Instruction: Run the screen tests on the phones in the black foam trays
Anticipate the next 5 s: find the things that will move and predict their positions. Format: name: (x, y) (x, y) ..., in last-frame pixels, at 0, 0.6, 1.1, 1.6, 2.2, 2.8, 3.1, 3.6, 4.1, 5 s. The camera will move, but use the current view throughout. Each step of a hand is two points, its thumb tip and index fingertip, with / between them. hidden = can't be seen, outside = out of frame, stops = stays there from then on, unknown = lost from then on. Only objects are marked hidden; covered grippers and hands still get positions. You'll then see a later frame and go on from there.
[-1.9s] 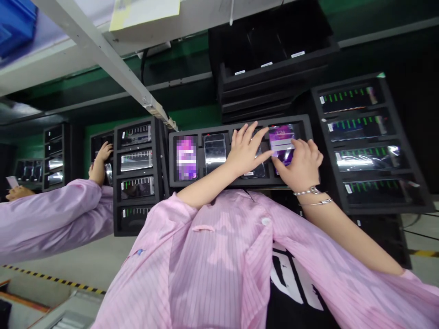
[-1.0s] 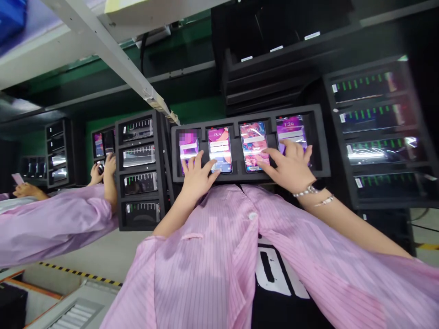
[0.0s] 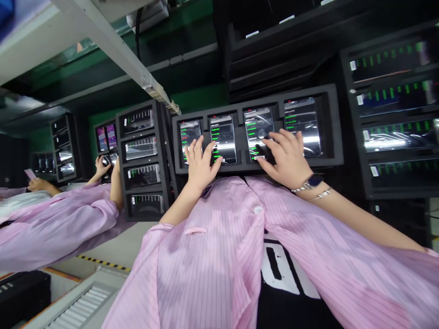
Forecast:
left hand: (220, 158)/(213, 144) (225, 158)/(216, 146) (221, 166)/(212, 150) (224, 163)/(216, 149) (216, 155)/(202, 133) (223, 158)/(213, 140) (222, 153)/(211, 135) (196, 156)/(181, 144) (193, 154)/(179, 142) (231, 166)/(226, 150)
right hand: (259, 158)/(261, 143) (265, 153)/(270, 142) (268, 162)/(271, 147) (265, 158)/(269, 146) (269, 153)/(273, 135) (272, 159)/(272, 143) (289, 148)/(297, 132) (281, 151)/(306, 124) (282, 148)/(306, 122) (301, 155)/(320, 132)

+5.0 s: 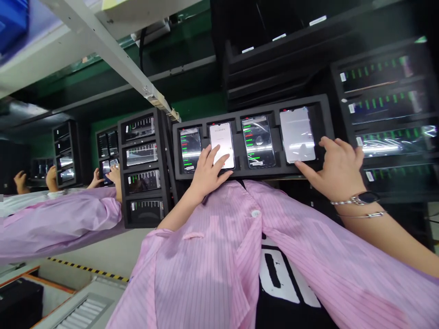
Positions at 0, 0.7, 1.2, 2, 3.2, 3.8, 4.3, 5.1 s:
left hand: (230, 172)/(226, 156) (232, 170)/(227, 154) (231, 168)/(228, 155) (226, 166)/(218, 147) (219, 168)/(219, 161) (218, 165)/(216, 157) (218, 165)/(214, 154) (219, 162)/(211, 147)
right hand: (299, 161)/(316, 139) (296, 163)/(319, 142) (296, 161)/(308, 144) (301, 156)/(323, 133) (304, 155)/(315, 138) (303, 152)/(314, 138) (301, 151)/(311, 137) (305, 144)/(303, 132)

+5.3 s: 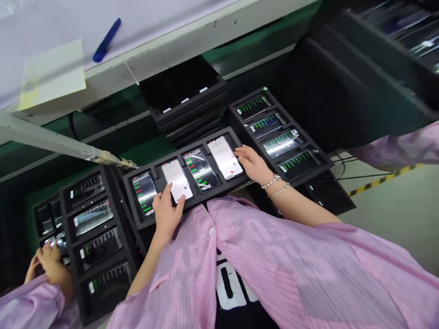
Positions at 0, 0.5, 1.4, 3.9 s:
left hand: (182, 196)/(171, 185) (183, 197)/(175, 188) (199, 203)/(187, 192) unknown

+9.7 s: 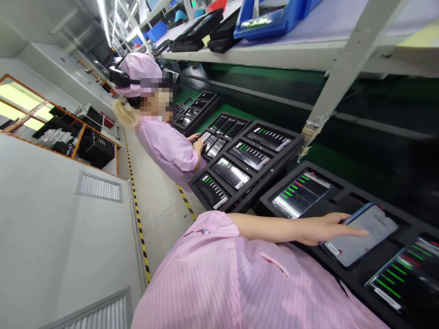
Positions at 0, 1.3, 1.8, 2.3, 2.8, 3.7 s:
smartphone with light blue edges: (359, 234) hidden hidden hidden (359, 214) (354, 222)

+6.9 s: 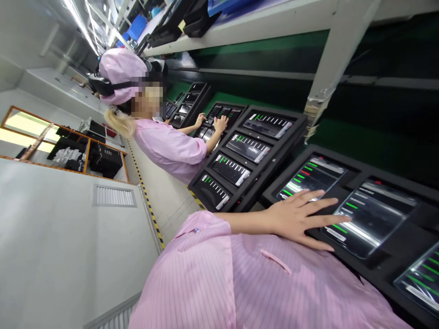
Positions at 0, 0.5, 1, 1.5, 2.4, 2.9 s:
left hand: (330, 248)/(342, 219) (353, 231)/(353, 202) (347, 220)/(339, 207) (330, 214)/(326, 213) (342, 215)/(346, 190) (341, 219)/(344, 192)

